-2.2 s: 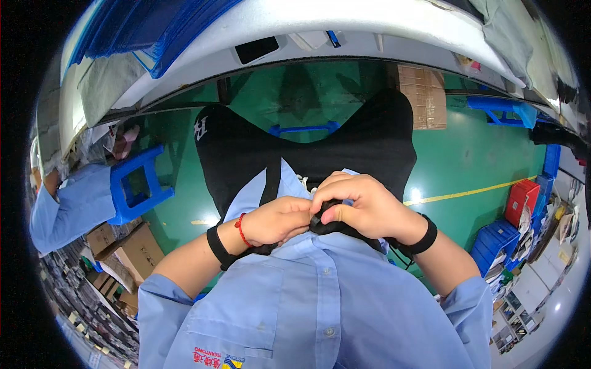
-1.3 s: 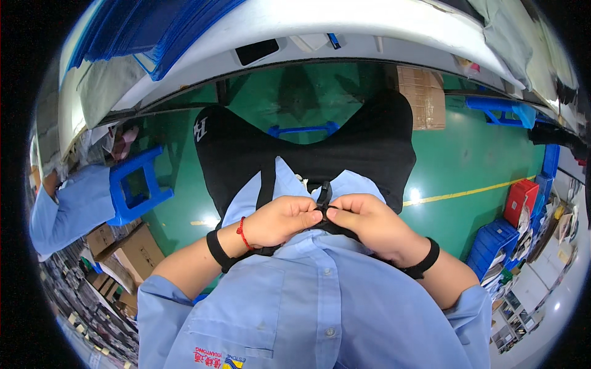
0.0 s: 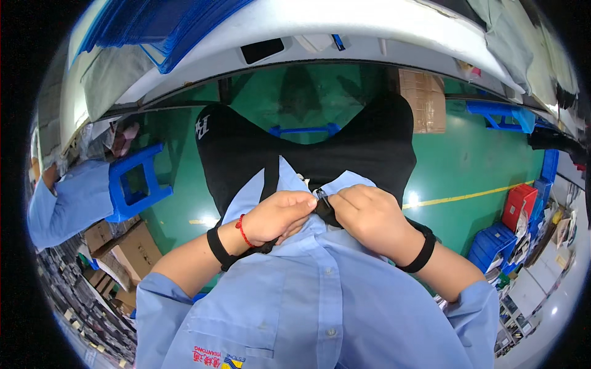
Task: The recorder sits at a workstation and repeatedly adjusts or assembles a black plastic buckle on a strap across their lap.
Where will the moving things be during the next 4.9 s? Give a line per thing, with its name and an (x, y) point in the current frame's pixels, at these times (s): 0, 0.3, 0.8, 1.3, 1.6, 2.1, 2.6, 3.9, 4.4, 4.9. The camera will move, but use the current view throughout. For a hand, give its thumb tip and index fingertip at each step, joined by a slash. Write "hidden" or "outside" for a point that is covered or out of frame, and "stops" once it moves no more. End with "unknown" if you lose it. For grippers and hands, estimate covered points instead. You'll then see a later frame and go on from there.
black strap with plastic buckle: (322, 205) (326, 211) (327, 218) (330, 227) (328, 218) (330, 202) (333, 215) (138, 345) (268, 215) (283, 208)
left hand: (315, 202)/(311, 217) (323, 213)/(332, 208) (325, 218)/(332, 217) (324, 232)/(323, 233) (322, 224)/(318, 219) (323, 209)/(323, 210) (323, 220)/(325, 225) (82, 272)/(91, 267) (258, 111)/(271, 139) (276, 220)/(278, 201)
right hand: (342, 212)/(338, 204) (342, 216)/(338, 204) (342, 221)/(336, 211) (335, 223)/(334, 224) (337, 210)/(337, 212) (339, 203)/(344, 198) (326, 231)/(337, 211) (545, 306)/(549, 299) (259, 241)/(270, 233) (278, 233)/(284, 242)

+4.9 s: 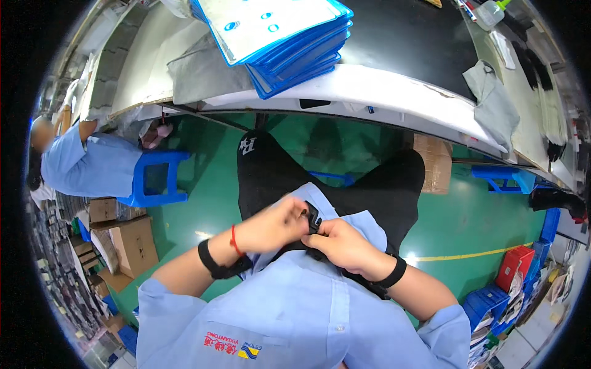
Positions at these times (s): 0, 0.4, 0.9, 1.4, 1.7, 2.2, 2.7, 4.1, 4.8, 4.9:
black strap with plastic buckle: (312, 221) (319, 224) (334, 226) (331, 225) (332, 229) (330, 234) (328, 233) (324, 244) (331, 234) (331, 236)
left hand: (306, 228)/(308, 216) (310, 232)/(310, 235) (336, 234)/(333, 238) (332, 233)/(330, 237) (330, 235)/(328, 240) (328, 235)/(331, 240) (326, 231)/(327, 240) (324, 252)/(324, 237) (322, 235)/(330, 227) (328, 238)/(336, 230)
right hand: (304, 240)/(305, 249) (339, 219)/(329, 203) (340, 228)/(340, 208) (346, 225)/(348, 214) (344, 237)/(349, 222) (348, 242)/(346, 229) (345, 243)/(344, 231) (344, 245)/(344, 235) (348, 236)/(347, 226) (349, 236)/(348, 225)

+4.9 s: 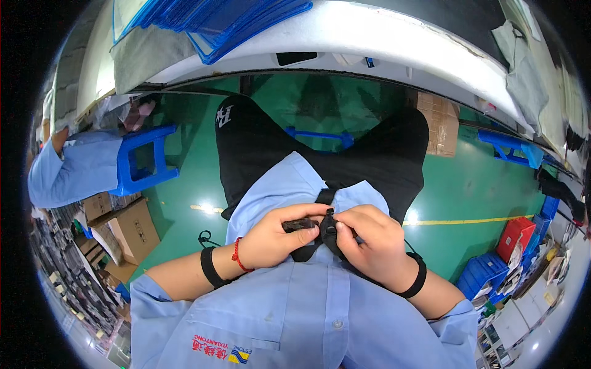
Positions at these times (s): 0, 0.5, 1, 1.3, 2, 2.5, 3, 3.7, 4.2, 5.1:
black strap with plastic buckle: (320, 228) (315, 234) (311, 235) (311, 234) (312, 226) (318, 221) (317, 222) (295, 217) (294, 212) (312, 228)
left hand: (317, 230)/(327, 217) (313, 229)/(319, 226) (312, 227)/(319, 222) (309, 224)/(319, 222) (305, 216)/(310, 213) (302, 215)/(313, 207) (310, 222)/(320, 213) (295, 219)/(299, 186) (289, 214)/(293, 182) (296, 229)/(295, 212)
right hand: (342, 228)/(340, 217) (339, 245)/(330, 232) (333, 251)/(327, 241) (327, 242)/(327, 235) (333, 225)/(331, 228) (340, 246)/(344, 239) (329, 245)/(326, 231) (316, 232)/(319, 224) (299, 228)/(309, 199) (325, 247)/(322, 223)

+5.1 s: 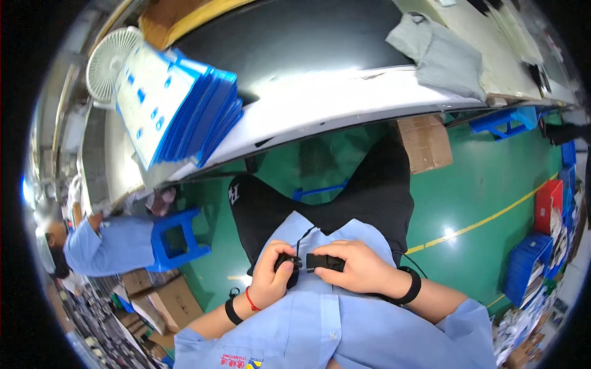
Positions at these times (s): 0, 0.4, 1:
black strap with plastic buckle: (307, 263) (319, 265) (361, 264)
left hand: (294, 266)/(292, 254) (317, 273)/(309, 250) (363, 267)/(367, 245)
right hand: (319, 275)/(314, 258) (324, 277)/(322, 261) (361, 275)/(358, 259)

